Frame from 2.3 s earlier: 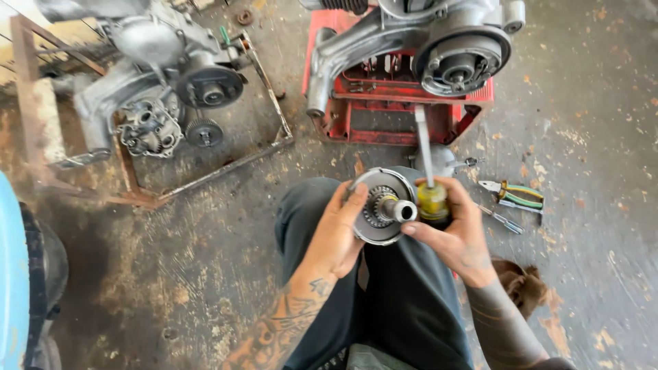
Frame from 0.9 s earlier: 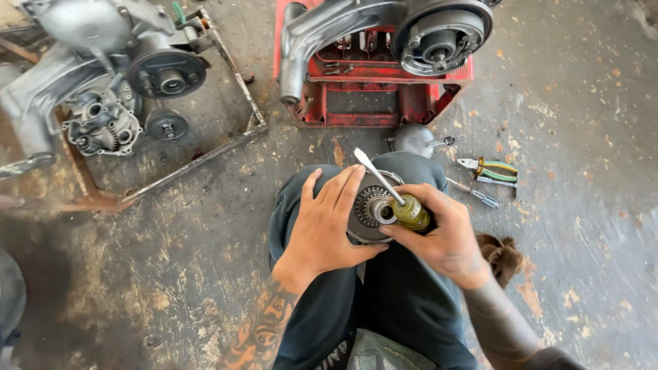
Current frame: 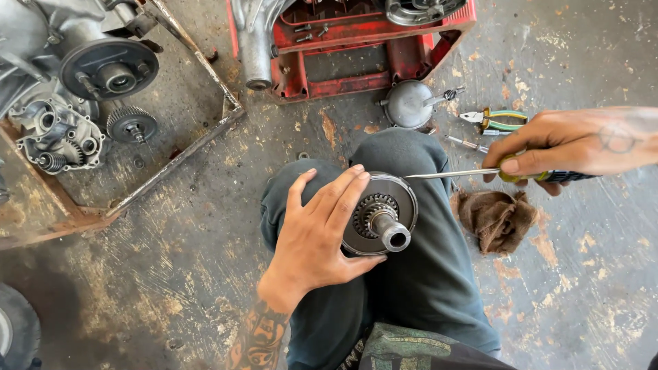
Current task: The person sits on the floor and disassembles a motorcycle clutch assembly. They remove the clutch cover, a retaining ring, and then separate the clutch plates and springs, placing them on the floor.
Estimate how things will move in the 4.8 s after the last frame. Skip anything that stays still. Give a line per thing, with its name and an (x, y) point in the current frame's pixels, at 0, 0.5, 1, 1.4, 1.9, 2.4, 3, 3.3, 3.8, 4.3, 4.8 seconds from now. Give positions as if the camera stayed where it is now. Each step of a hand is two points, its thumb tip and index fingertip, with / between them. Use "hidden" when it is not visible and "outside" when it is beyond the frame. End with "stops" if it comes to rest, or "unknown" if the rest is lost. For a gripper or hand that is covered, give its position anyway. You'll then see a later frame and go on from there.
large screwdriver with yellow and black handle: (509, 171) (504, 163) (453, 159) (440, 168) (439, 174) (445, 176) (457, 140) (450, 146) (485, 97) (468, 78) (486, 91)
right hand: (509, 168)/(496, 188) (501, 156)/(493, 168) (465, 152)/(481, 147) (479, 164)/(495, 148) (488, 185)/(486, 182) (488, 191)/(489, 178) (441, 165)/(488, 147) (433, 174)/(463, 153) (423, 179)/(435, 168) (415, 188)/(453, 162) (417, 194)/(449, 164)

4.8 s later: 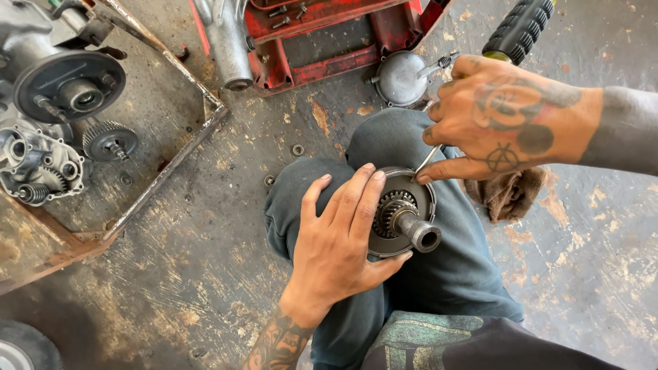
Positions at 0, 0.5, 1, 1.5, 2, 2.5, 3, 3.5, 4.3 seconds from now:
large screwdriver with yellow and black handle: (492, 60) (485, 66) (506, 69) (527, 105) (519, 102) (529, 123) (538, 144) (538, 150) hidden
left hand: (405, 248)/(380, 174) (405, 246)/(379, 172) (404, 248)/(379, 174) (402, 251)/(377, 175) (400, 252)/(378, 175) (400, 251)/(377, 174) (401, 252)/(379, 175) (409, 254)/(386, 181) (416, 246)/(393, 162)
right hand: (428, 182)/(458, 143) (417, 181)/(444, 139) (414, 178)/(458, 149) (426, 176)/(465, 173) (420, 183)/(453, 177) (419, 188)/(449, 180) (413, 185)/(441, 181) (429, 195)/(451, 186) (444, 134)/(454, 133)

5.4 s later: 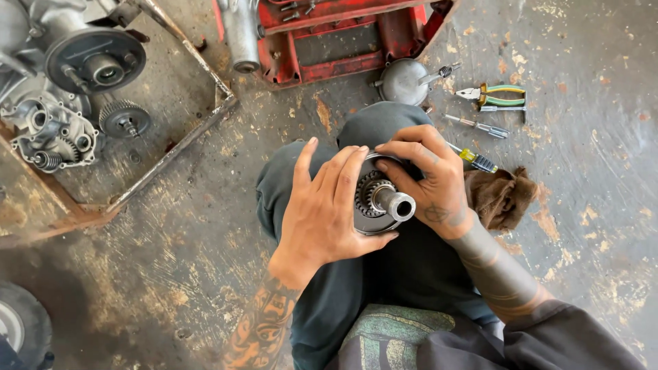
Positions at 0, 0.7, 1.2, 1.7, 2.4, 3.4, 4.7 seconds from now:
round metal clutch assembly with geared shaft: (378, 195) (376, 197) (380, 203) (379, 213) (376, 224) (384, 209) (375, 229)
left hand: (394, 228)/(363, 150) (395, 222)/(361, 156) (398, 220)/(362, 167) (403, 234)/(350, 185) (357, 246)/(350, 201) (418, 233)/(347, 190) (413, 253)/(339, 191)
right hand: (380, 165)/(381, 149) (376, 168)/(368, 161) (369, 176)/(371, 173) (418, 246)/(428, 158) (352, 245)/(392, 181) (379, 229)/(364, 162) (373, 272)/(345, 206)

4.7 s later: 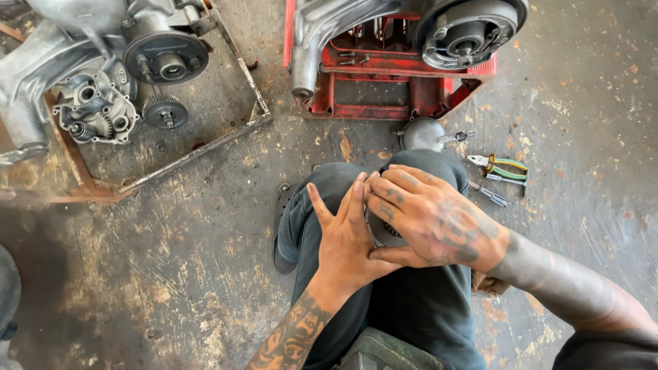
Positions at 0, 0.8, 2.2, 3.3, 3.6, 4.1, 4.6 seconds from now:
round metal clutch assembly with geared shaft: (383, 221) hidden (403, 213) (399, 212) (400, 213) (402, 213) (379, 217)
thin metal retaining ring: hidden hidden (420, 215) (432, 218) (432, 219) (472, 213) (519, 194)
left hand: (410, 256)/(359, 182) (413, 244)/(385, 185) (421, 244)/(375, 180) (413, 243)/(377, 185) (412, 245)/(380, 205) (418, 243)/(378, 195) (401, 256)/(355, 178)
right hand: (376, 258)/(364, 193) (372, 248)/(374, 212) (408, 240)/(410, 176) (404, 254)/(462, 194) (408, 255)/(470, 199) (435, 251)/(522, 201) (563, 196)/(538, 163)

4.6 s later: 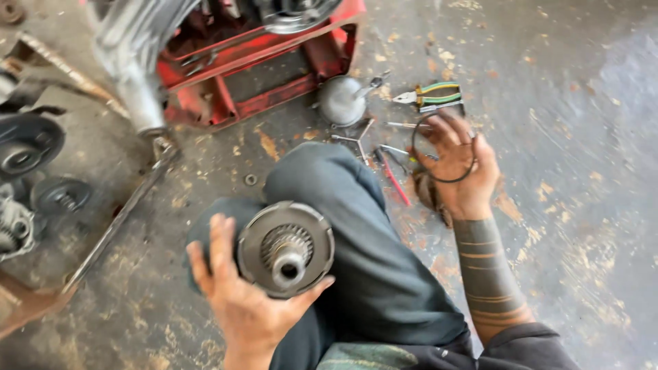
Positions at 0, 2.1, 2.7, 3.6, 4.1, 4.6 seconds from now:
round metal clutch assembly with geared shaft: (287, 251) hidden (204, 364) (247, 340) (223, 255) (223, 251)
thin metal retaining ring: (444, 147) (235, 200) stops
right hand: (479, 141)/(447, 111) (216, 204)/(203, 167) (299, 324)/(220, 249) outside/(227, 257) (266, 328)/(209, 192) (250, 325)/(195, 201)

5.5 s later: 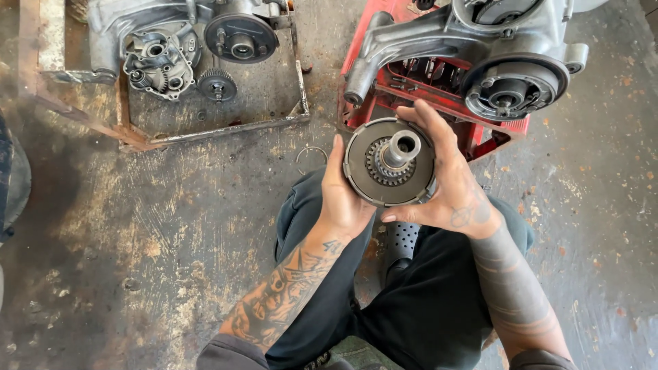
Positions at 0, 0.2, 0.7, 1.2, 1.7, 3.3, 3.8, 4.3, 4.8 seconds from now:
round metal clutch assembly with geared shaft: (391, 162) (394, 169) (393, 183) (374, 180) (379, 178) (227, 167) (147, 204) (152, 187) (156, 170)
dark grooved clutch friction plate: hidden hidden hidden hidden hidden (454, 148) (410, 204) (348, 156) (336, 147)
left hand: (336, 140)/(379, 132) (343, 145)/(385, 138) (344, 156)/(381, 148) (318, 168)/(354, 153) (324, 164)/(358, 152) (185, 171)/(206, 141) (159, 205)/(158, 191) unknown
right hand: (385, 222)/(422, 102) (391, 231)/(422, 110) (390, 244)/(410, 128) (374, 235)/(399, 123) (367, 224)/(403, 129) (484, 164)/(442, 141) (418, 210)/(420, 199) (361, 158)/(364, 156) (378, 153)/(374, 155)

